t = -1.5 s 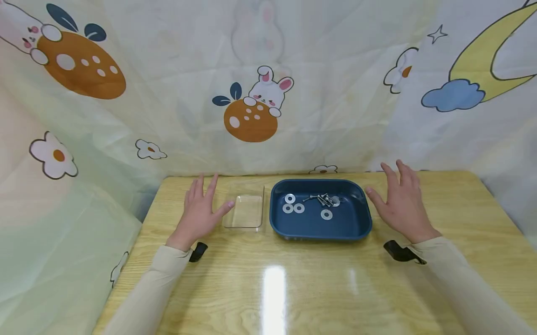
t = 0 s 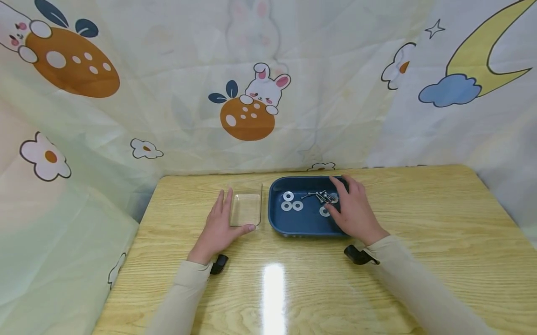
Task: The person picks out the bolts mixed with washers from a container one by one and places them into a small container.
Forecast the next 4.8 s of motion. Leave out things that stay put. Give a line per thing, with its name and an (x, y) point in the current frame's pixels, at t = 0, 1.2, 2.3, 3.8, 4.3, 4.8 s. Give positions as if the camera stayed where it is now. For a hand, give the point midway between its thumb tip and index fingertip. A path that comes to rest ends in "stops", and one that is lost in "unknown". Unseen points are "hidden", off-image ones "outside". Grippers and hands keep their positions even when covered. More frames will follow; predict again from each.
silver metal bolt: (326, 197) (326, 197) (328, 199) (319, 195) (311, 196) (296, 198)
right hand: (331, 191) (327, 199) (332, 201) (323, 197) (314, 197) (298, 198)

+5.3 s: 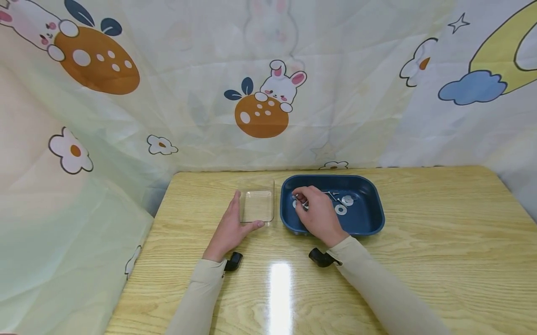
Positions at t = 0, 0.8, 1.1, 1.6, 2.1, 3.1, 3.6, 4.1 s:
silver metal bolt: (296, 197) (281, 201) (275, 203) (269, 205) (269, 207) (249, 221) stops
right hand: (296, 199) (281, 202) (276, 204) (269, 205) (267, 208) (292, 203) (307, 202) (320, 198)

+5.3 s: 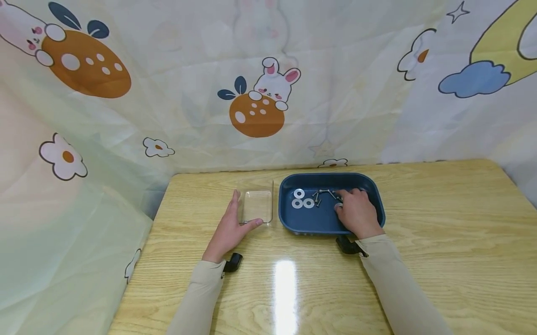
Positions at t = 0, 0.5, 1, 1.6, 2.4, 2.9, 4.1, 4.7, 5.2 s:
silver metal bolt: (337, 197) (337, 197) (338, 199) (339, 196) (336, 191) (330, 190) (300, 196) (284, 200) (275, 201)
right hand: (341, 200) (345, 201) (345, 201) (345, 199) (342, 191) (335, 188) (303, 197) (286, 200) (276, 203)

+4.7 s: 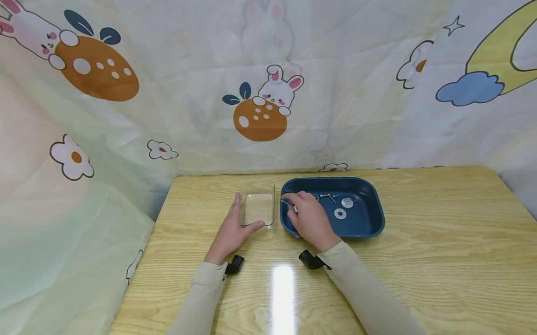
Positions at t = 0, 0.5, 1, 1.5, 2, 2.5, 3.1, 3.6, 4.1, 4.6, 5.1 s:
silver metal bolt: (286, 203) (277, 204) (271, 204) (266, 206) (264, 209) (253, 222) stops
right hand: (287, 203) (278, 205) (272, 206) (268, 207) (266, 209) (267, 209) (277, 203) (290, 199) (298, 199) (304, 196) (312, 198)

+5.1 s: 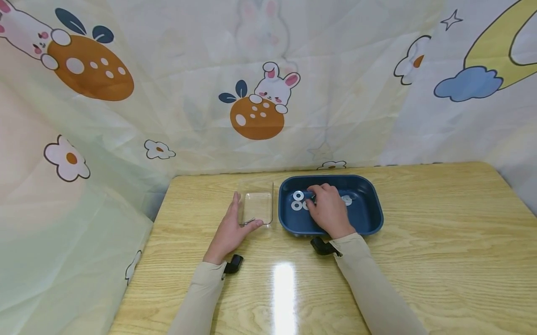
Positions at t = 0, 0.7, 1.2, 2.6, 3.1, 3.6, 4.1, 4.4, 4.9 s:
silver metal bolt: (317, 202) (317, 202) (316, 202) (315, 201) (314, 199) (311, 194) (310, 191) (305, 190) (293, 195)
right hand: (310, 196) (316, 202) (316, 204) (316, 205) (316, 202) (313, 194) (311, 190) (306, 191) (294, 196)

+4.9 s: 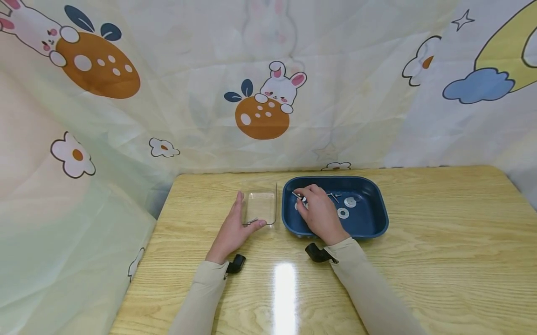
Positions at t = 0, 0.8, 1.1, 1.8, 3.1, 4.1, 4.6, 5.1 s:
silver metal bolt: (297, 195) (279, 200) (273, 201) (269, 205) (265, 220) stops
right hand: (298, 196) (280, 201) (273, 203) (269, 207) (270, 207) (299, 202) (309, 204) (320, 207)

